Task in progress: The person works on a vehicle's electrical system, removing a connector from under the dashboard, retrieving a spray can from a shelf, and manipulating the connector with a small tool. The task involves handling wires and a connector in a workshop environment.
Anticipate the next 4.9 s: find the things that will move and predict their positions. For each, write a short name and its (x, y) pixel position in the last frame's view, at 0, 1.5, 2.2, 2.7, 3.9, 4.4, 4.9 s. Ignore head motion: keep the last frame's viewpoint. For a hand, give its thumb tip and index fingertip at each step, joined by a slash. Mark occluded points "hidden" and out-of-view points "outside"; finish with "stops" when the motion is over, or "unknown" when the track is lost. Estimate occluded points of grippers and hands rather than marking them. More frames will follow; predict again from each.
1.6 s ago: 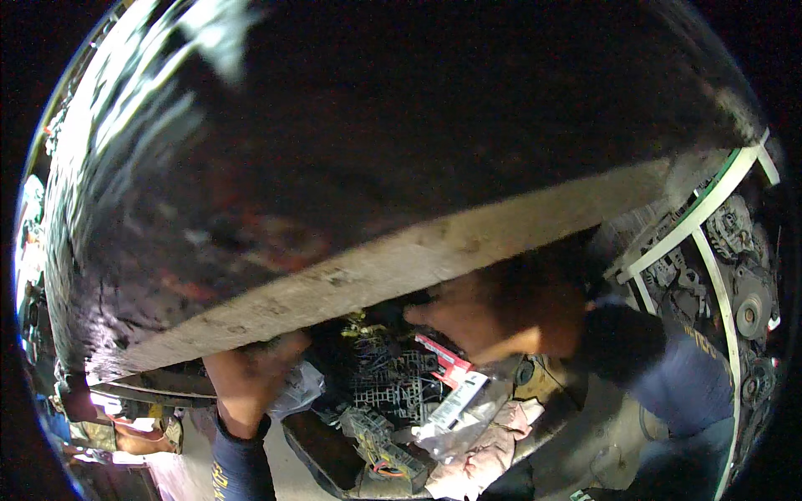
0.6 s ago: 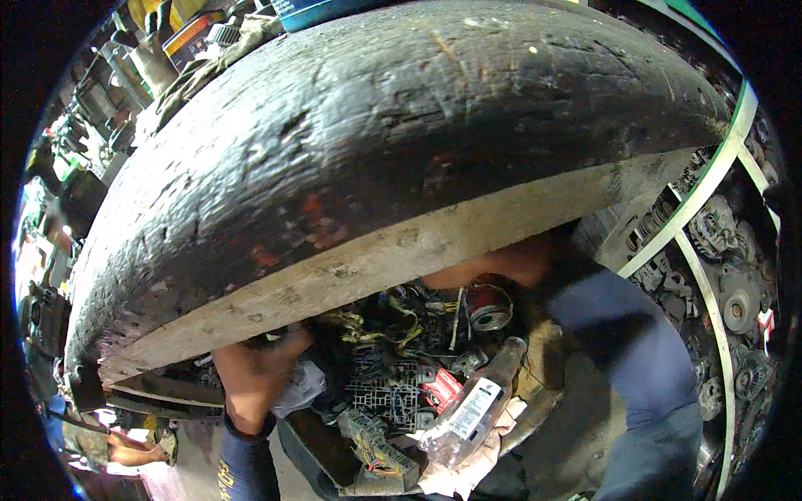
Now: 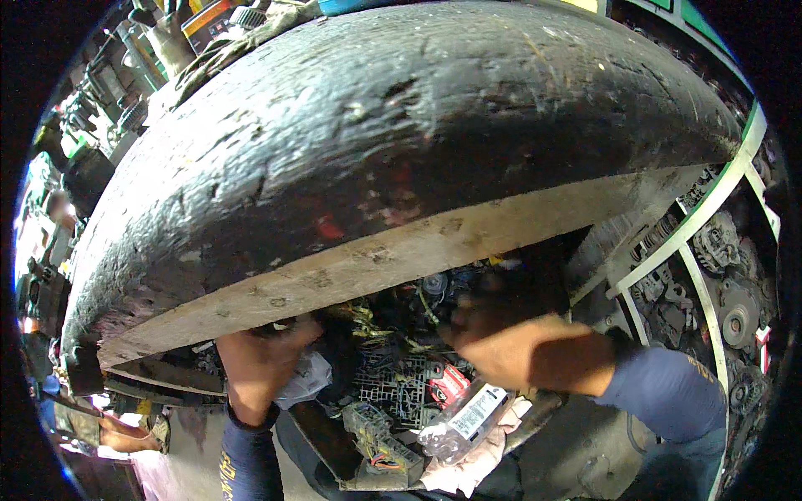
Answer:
left hand: (299, 320)/(272, 286) (288, 313)/(256, 285) (291, 311)/(265, 280) (293, 312)/(267, 281) (300, 324)/(268, 288) (298, 329)/(268, 295) (297, 333)/(262, 292)
right hand: (477, 348)/(457, 335) (468, 250)/(463, 226) (417, 285)/(409, 269) (483, 264)/(466, 237) (419, 421)/(403, 389) (445, 439)/(440, 422) (412, 461)/(396, 437)

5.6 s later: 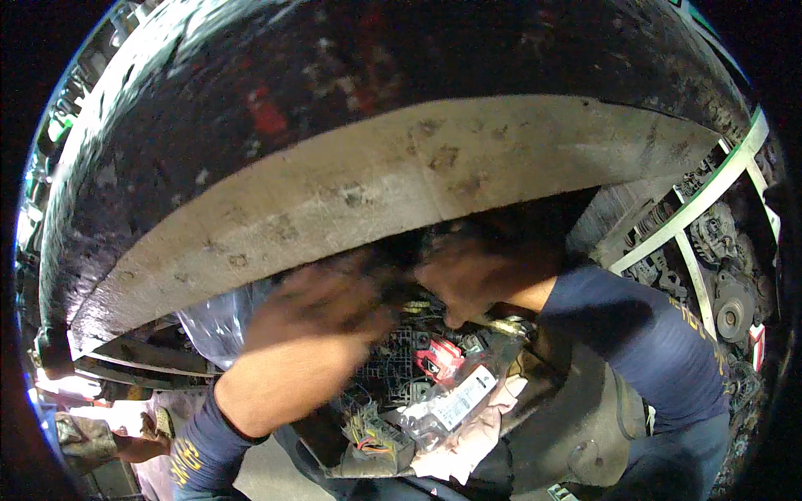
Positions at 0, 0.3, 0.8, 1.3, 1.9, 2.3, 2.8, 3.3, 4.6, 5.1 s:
fuse box with wiring harness and connectors: (395, 361) (401, 374) (384, 350) (371, 330) (344, 342) hidden hidden hidden hidden hidden
wooden drawer of parts: (420, 357) (420, 357) (420, 357) (420, 357) (420, 357) (420, 357) (420, 357) (420, 357) (427, 337) (425, 344)
left hand: (362, 347)/(385, 305) (410, 369)/(422, 323) (393, 367)/(395, 314) (377, 333)/(384, 275) (329, 312)/(325, 247) (295, 256)/(306, 223) (253, 263)/(253, 240) (229, 260)/(231, 237) (384, 308)/(376, 238) (298, 377)/(311, 370)
right hand: (455, 326)/(421, 287) (447, 253)/(446, 241) (434, 220)/(415, 174) (459, 318)/(408, 261) (431, 254)/(413, 225) (477, 206)/(459, 180) (476, 224)/(450, 202) (446, 266)/(443, 253) (496, 412)/(515, 381) (509, 377)/(517, 366)

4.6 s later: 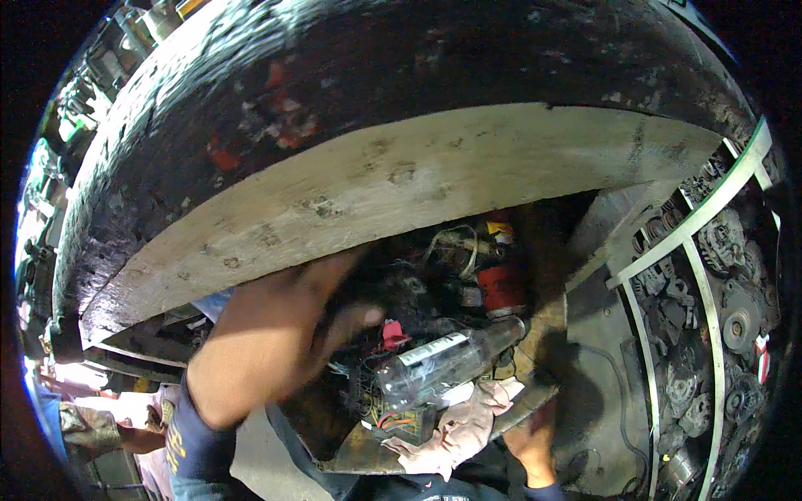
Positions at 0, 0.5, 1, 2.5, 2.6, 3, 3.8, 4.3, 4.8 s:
left hand: (361, 316)/(352, 250) (297, 384)/(310, 378) (283, 356)/(297, 349) (332, 291)/(310, 264) (322, 303)/(309, 279) outside outside outside outside
right hand: (488, 418)/(507, 386) (504, 383)/(512, 371) (501, 352)/(506, 349) (453, 241)/(452, 247) (439, 252)/(436, 259) (394, 382)/(389, 374) unknown

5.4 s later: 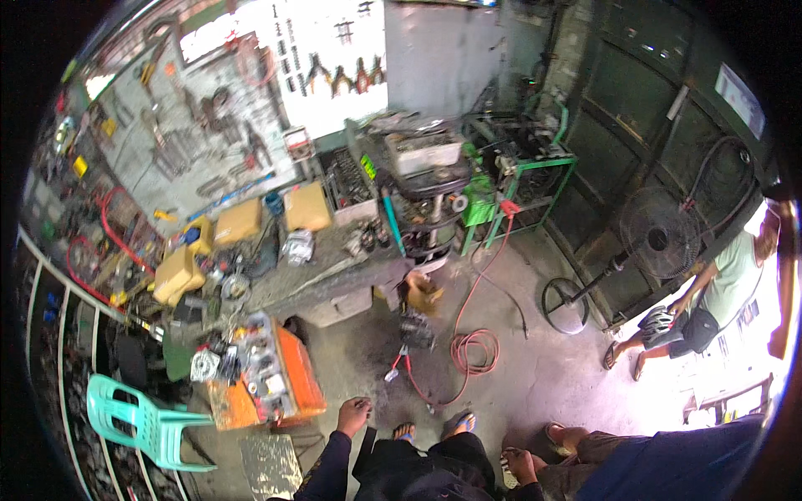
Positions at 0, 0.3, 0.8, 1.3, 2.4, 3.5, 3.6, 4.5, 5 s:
left hand: (368, 403)/(370, 403) (365, 415)/(368, 418) (410, 377)/(411, 378) (402, 338)/(402, 346) (478, 313)/(471, 314) (538, 138)/(534, 136) (535, 118)/(531, 115) (488, 4)/outside outside
right hand: (508, 448)/(499, 454) (507, 434)/(507, 431) (542, 360)/(538, 362) (541, 393)/(536, 395) (596, 360)/(591, 362) (570, 252)/(568, 255) (568, 246)/(565, 249) (550, 210)/(547, 213) (547, 201)/(544, 206)

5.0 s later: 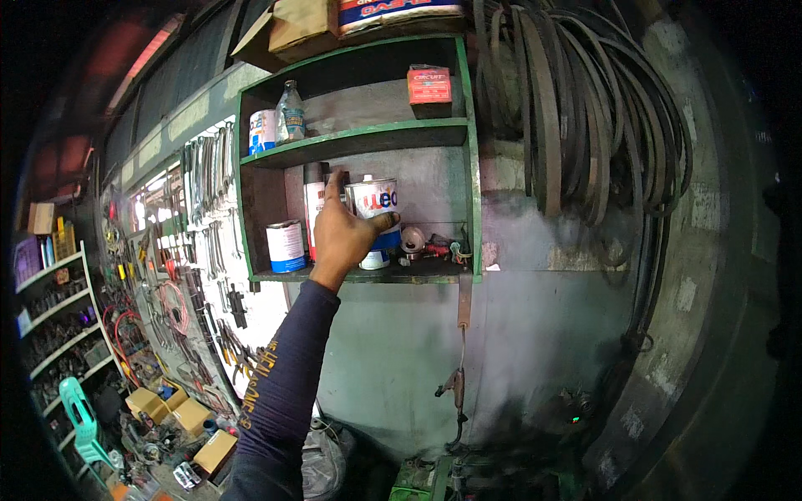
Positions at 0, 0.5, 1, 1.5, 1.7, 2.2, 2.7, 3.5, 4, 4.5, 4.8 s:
white and blue paint can: (377, 213) (360, 228) (347, 223) (409, 237) (437, 245) stops
blue contact cleaner spray can: (373, 258) (373, 258) (373, 258) (373, 258) (373, 258) (362, 214) (279, 221) (287, 233) stops
green spray can with black cap: (335, 215) (335, 215) (335, 215) (335, 215) (335, 215) (335, 215) (335, 215) (335, 215) (349, 217) (384, 215) (377, 214)
left hand: (390, 219)/(335, 175) (373, 230)/(321, 193) (357, 227)/(315, 190) (419, 239)/(377, 197) (452, 252)/(401, 206) (372, 221)/(321, 186) (291, 229)/(250, 198) (291, 247)/(257, 224) (302, 246)/(265, 227) (296, 248)/(259, 228) (295, 247)/(260, 225)
right hand: outside outside outside outside outside outside outside (398, 448)/(403, 439) (344, 219)/(381, 199) (378, 221)/(413, 194) (373, 220)/(404, 180)

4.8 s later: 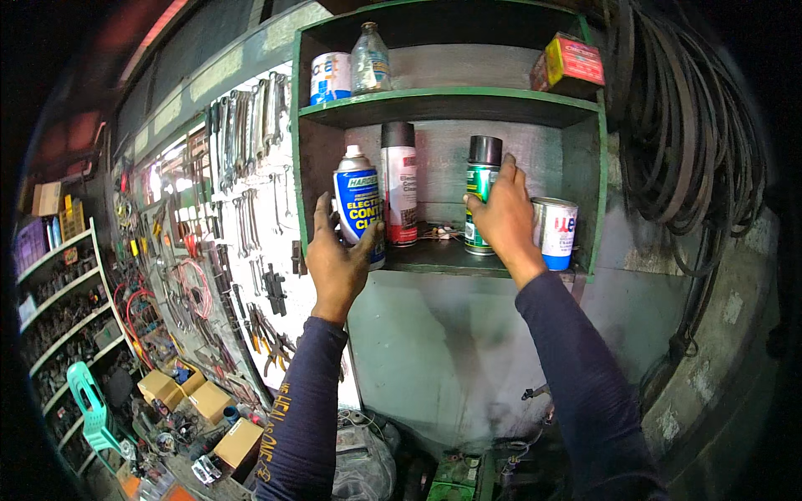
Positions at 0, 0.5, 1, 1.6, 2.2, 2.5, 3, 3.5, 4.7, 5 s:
blue contact cleaner spray can: (358, 207) (351, 208) (358, 208) (359, 206) (345, 211) (349, 212) (341, 211) (351, 202) (417, 232) hidden
red and white spray can with black cap: (400, 184) (408, 180) (420, 177) (420, 177) (434, 176) (421, 184) (405, 181) (398, 184) hidden hidden
left hand: (374, 226)/(325, 196) (381, 228)/(332, 197) (369, 231)/(332, 200) (370, 229)/(331, 200) (380, 227)/(336, 202) (379, 228)/(336, 203) (380, 225)/(334, 201) (380, 222)/(336, 199) outside unknown
right hand: (470, 199)/(509, 158) (392, 200)/(416, 175) (407, 194)/(435, 171) (404, 191)/(417, 185) (424, 184)/(428, 181) (407, 192)/(414, 184) (400, 198)/(413, 176) (494, 329)/(511, 280) unknown

